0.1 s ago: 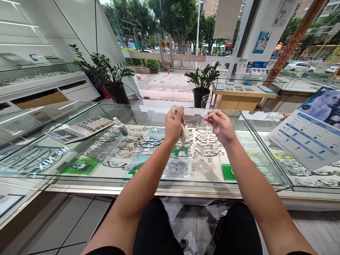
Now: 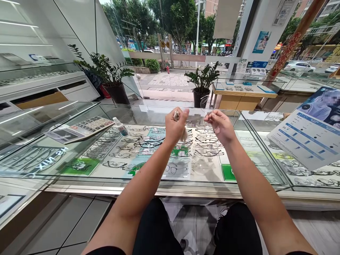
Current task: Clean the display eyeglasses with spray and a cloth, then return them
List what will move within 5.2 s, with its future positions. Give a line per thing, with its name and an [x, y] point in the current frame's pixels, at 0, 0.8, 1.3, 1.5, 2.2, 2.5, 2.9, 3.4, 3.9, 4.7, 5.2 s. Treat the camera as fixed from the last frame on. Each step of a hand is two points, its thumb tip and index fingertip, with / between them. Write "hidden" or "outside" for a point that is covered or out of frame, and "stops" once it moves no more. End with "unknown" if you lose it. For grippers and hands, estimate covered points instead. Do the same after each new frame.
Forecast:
thin wire-rimmed eyeglasses: [207, 117] [201, 117] [198, 112] stops
beige cleaning cloth: [181, 127] [186, 124] [178, 119] stops
left hand: [188, 108]/[181, 121] [205, 124]/[198, 110] [196, 115]/[182, 102] [197, 115]/[184, 102] [194, 114]/[183, 104] [194, 114]/[182, 104] [193, 114]/[182, 104] [194, 115]/[183, 103] [195, 114]/[185, 104] stops
right hand: [210, 113]/[211, 118] [213, 118]/[209, 119] [204, 118]/[213, 104] [207, 116]/[215, 102] [207, 115]/[216, 103] [206, 114]/[212, 105] [206, 115]/[212, 107] [205, 115]/[211, 105] [209, 114]/[217, 102] [210, 113]/[217, 101] [207, 114]/[211, 106]

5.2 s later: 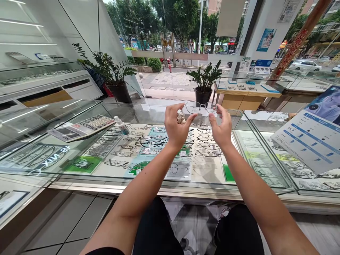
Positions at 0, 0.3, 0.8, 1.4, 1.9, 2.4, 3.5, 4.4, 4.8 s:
right hand: [209, 114]/[214, 105] [210, 114]/[215, 104] [211, 113]/[218, 102] [211, 113]/[220, 102] [211, 113]/[221, 102] [210, 113]/[220, 102] [211, 113]/[219, 103] [209, 115]/[217, 101] [209, 116]/[219, 99]

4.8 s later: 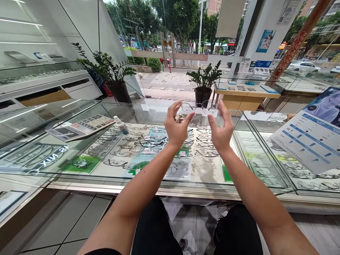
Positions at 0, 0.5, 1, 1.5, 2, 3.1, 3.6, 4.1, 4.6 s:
thin wire-rimmed eyeglasses: [199, 108] [198, 108] [197, 109] [200, 114] [204, 119] [199, 115] [185, 106] hidden hidden
beige cleaning cloth: [180, 119] [180, 119] [181, 119] [187, 121] [187, 127] [187, 137] [168, 114] hidden hidden
left hand: [195, 112]/[182, 101] [195, 114]/[182, 102] [196, 114]/[183, 101] [202, 118]/[193, 102] [206, 123]/[198, 107] [206, 118]/[199, 121] [185, 109]/[181, 108] [155, 129]/[156, 127] [151, 133]/[153, 132]
right hand: [209, 116]/[218, 99] [221, 108]/[215, 103] [220, 108]/[215, 107] [211, 112]/[208, 111] [208, 120]/[208, 123] [200, 122]/[196, 119] [214, 115]/[221, 131] [209, 115]/[221, 131] [209, 117]/[221, 131]

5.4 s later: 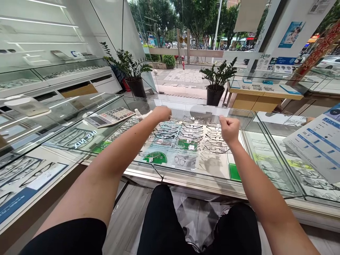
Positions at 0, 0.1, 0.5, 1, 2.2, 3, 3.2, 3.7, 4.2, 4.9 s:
thin wire-rimmed eyeglasses: hidden hidden [196, 104] [211, 113] [210, 113] [210, 112] [212, 114] [212, 110] [205, 110] [209, 112]
beige cleaning cloth: hidden hidden [182, 116] [200, 128] [197, 127] [197, 124] [199, 125] [197, 124] [195, 122] [198, 126]
left hand: [168, 121]/[170, 118] [168, 118]/[169, 115] [199, 105]/[195, 107] [213, 117]/[207, 119] [210, 115]/[206, 118] [209, 115]/[205, 120] [213, 119]/[208, 122] [209, 113]/[204, 118] [204, 109]/[202, 114] [211, 115]/[206, 119]
right hand: [218, 113]/[228, 129] [218, 113]/[228, 129] [220, 112]/[229, 128] [209, 116]/[213, 119] [216, 114]/[217, 117] [217, 112]/[224, 117] [211, 116]/[218, 112] [219, 117]/[225, 106] [217, 121]/[220, 110] [203, 122]/[203, 118]

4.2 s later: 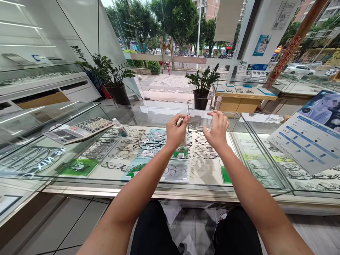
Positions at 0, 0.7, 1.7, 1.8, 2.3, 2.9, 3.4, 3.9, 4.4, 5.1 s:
thin wire-rimmed eyeglasses: [192, 115] [197, 118] [206, 119] [207, 119] [207, 119] [207, 117] [200, 119] [191, 121] [191, 121] [199, 117]
beige cleaning cloth: [182, 130] [186, 134] [181, 140] stops
small spray bottle: [121, 128] [121, 128] [121, 128] [121, 128] [119, 125] [148, 113] [177, 124] [184, 124] stops
left hand: [192, 115]/[189, 120] [199, 121]/[194, 125] [178, 120]/[175, 115] [171, 116]/[169, 112] [128, 125]/[110, 118] [155, 105]/[154, 111] [169, 103]/[179, 126] [184, 111]/[187, 126] [184, 112]/[185, 125] [191, 117]/[187, 128]
right hand: [206, 126]/[207, 115] [191, 129]/[191, 124] [201, 122]/[200, 117] [202, 122]/[201, 118] [203, 122]/[202, 119] [203, 121]/[201, 118] [196, 125]/[194, 125] [192, 131]/[188, 132] [191, 132]/[187, 134] [200, 120]/[195, 119]

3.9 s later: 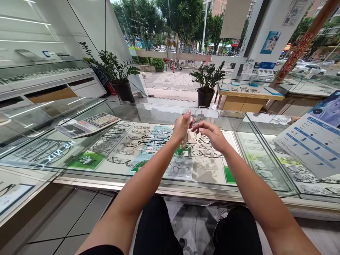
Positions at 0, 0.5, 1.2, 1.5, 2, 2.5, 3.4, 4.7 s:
thin wire-rimmed eyeglasses: [197, 119] [197, 119] [205, 115] [207, 119] [210, 119] [208, 121] [213, 116] [211, 114]
beige cleaning cloth: [189, 140] [189, 140] [189, 140] [189, 140] [189, 140] [189, 140] [189, 140] [202, 130]
small spray bottle: [189, 122] [189, 122] [189, 122] [171, 107] [119, 117] [119, 127] stops
left hand: [191, 108]/[192, 124] [191, 109]/[190, 122] [197, 114]/[193, 126] [177, 106]/[174, 108] [126, 117]/[119, 113] [125, 128]/[119, 124] [181, 114]/[180, 115] [202, 116]/[202, 119]
right hand: [197, 129]/[194, 130] [197, 130]/[193, 131] [206, 118]/[201, 117] [208, 118]/[203, 116] [210, 118]/[206, 115] [210, 119]/[206, 117] [212, 116]/[209, 114] [216, 113]/[210, 112]

